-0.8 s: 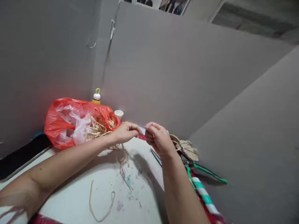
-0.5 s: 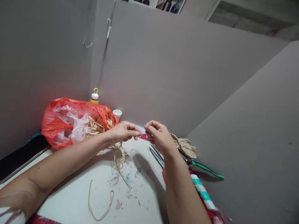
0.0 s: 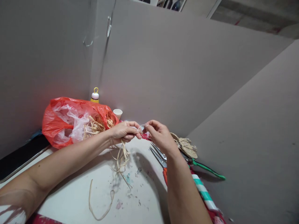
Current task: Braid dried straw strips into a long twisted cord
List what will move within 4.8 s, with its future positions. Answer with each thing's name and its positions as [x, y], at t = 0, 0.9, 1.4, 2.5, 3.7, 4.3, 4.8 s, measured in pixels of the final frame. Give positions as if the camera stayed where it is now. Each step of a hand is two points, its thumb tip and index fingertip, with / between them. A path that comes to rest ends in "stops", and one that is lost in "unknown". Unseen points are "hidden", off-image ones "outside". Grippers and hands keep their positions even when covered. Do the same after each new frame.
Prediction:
bundle of dried straw strips: [123, 149] [121, 145] [113, 147] [120, 151] [120, 146] [121, 149] [123, 150]
left hand: [142, 132]/[139, 130] [140, 122]/[139, 126] [134, 131]/[133, 134] [142, 135]/[138, 141] [145, 129]/[142, 130] [143, 128]/[144, 128] [144, 130]/[146, 129]
right hand: [145, 125]/[145, 129] [141, 124]/[139, 132] [141, 135]/[146, 143] [141, 132]/[141, 135] [144, 132]/[142, 133] [143, 129]/[141, 130] [144, 131]/[145, 131]

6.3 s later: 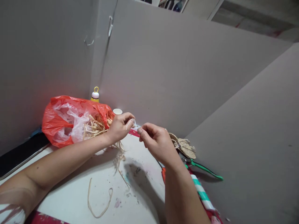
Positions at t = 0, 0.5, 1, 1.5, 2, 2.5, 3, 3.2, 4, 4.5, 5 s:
bundle of dried straw strips: [120, 148] [121, 144] [140, 151] [133, 150] [134, 150] [133, 153] [138, 161] [138, 158] [138, 151] [138, 151] [137, 154]
left hand: [134, 121]/[136, 124] [135, 119]/[133, 120] [141, 117]/[143, 122] [145, 120]/[134, 129] [144, 123]/[141, 126] [144, 137]/[141, 137] [135, 144]/[133, 143] [132, 142]/[132, 142] [135, 138]/[134, 138] [135, 138]/[134, 138] unknown
right hand: [139, 130]/[141, 139] [146, 121]/[146, 126] [154, 118]/[157, 122] [151, 122]/[157, 126] [154, 122]/[154, 126] [151, 126]/[152, 128] [136, 136]/[138, 137] [135, 135]/[137, 136] [132, 133]/[134, 134] [132, 133]/[134, 133] [134, 136]/[135, 138]

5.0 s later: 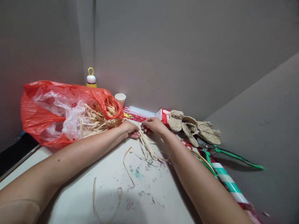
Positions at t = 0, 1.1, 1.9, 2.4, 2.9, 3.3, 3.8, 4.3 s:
bundle of dried straw strips: [146, 144] [145, 146] [144, 146] [142, 145] [144, 145] [145, 145] [142, 145] [139, 144]
right hand: [141, 125]/[143, 127] [140, 133]/[142, 132] [140, 131]/[142, 130] [140, 133]/[141, 130] [142, 131]/[141, 130] [142, 132]/[141, 130] [141, 130]/[142, 130] [140, 130]/[142, 132]

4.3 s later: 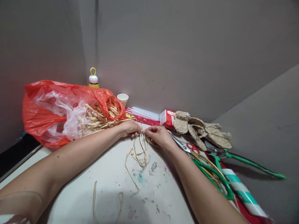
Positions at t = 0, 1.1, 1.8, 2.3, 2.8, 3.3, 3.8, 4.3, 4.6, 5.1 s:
bundle of dried straw strips: [142, 147] [148, 147] [147, 148] [149, 146] [144, 147] [141, 145] [140, 145] [139, 143] [140, 143] [144, 146]
single bent straw strip: [128, 170] [128, 170] [128, 170] [125, 164] [127, 171] [125, 167] [126, 169] [127, 170] [124, 163] [129, 169]
left hand: [141, 133]/[143, 132] [145, 131]/[142, 132] [137, 121]/[138, 120] [146, 132]/[143, 136] [144, 133]/[144, 132] [142, 131]/[143, 130] [144, 131]/[145, 131] [144, 131]/[146, 130] [143, 131]/[146, 130] [146, 133]/[148, 130]

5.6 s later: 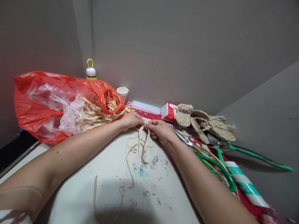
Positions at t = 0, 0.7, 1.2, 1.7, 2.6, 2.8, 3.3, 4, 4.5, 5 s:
bundle of dried straw strips: [143, 139] [147, 139] [149, 138] [136, 136] [143, 139] [143, 139] [143, 138] [145, 139] [143, 139] [149, 140]
single bent straw strip: [128, 164] [128, 163] [130, 165] [127, 162] [131, 171] [137, 171] [134, 170] [134, 170] [133, 169] [152, 166]
right hand: [143, 126]/[150, 127] [146, 125]/[150, 127] [147, 123]/[151, 126] [149, 124]/[150, 124] [145, 124]/[150, 128] [145, 125]/[150, 128] [144, 127]/[149, 127] [145, 127]/[148, 128] [144, 127]/[148, 128] [148, 127]/[151, 125]

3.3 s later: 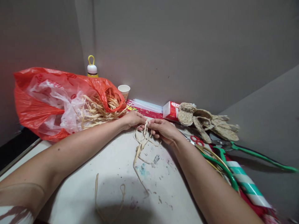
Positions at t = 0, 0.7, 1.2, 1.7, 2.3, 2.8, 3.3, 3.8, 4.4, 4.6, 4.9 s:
bundle of dried straw strips: [145, 137] [146, 138] [145, 137] [150, 138] [138, 133] [143, 130] [142, 130] [142, 130] [136, 130] [138, 131] [139, 132]
single bent straw strip: [135, 169] [135, 168] [135, 168] [154, 165] [123, 166] [134, 162] stops
right hand: [146, 125]/[150, 126] [146, 125]/[150, 127] [145, 125]/[150, 127] [150, 125]/[152, 124] [149, 120]/[148, 123] [145, 123]/[147, 124] [148, 123]/[151, 124] [147, 122]/[151, 125] [146, 124]/[148, 130] [152, 117]/[153, 119] [143, 122]/[143, 122]

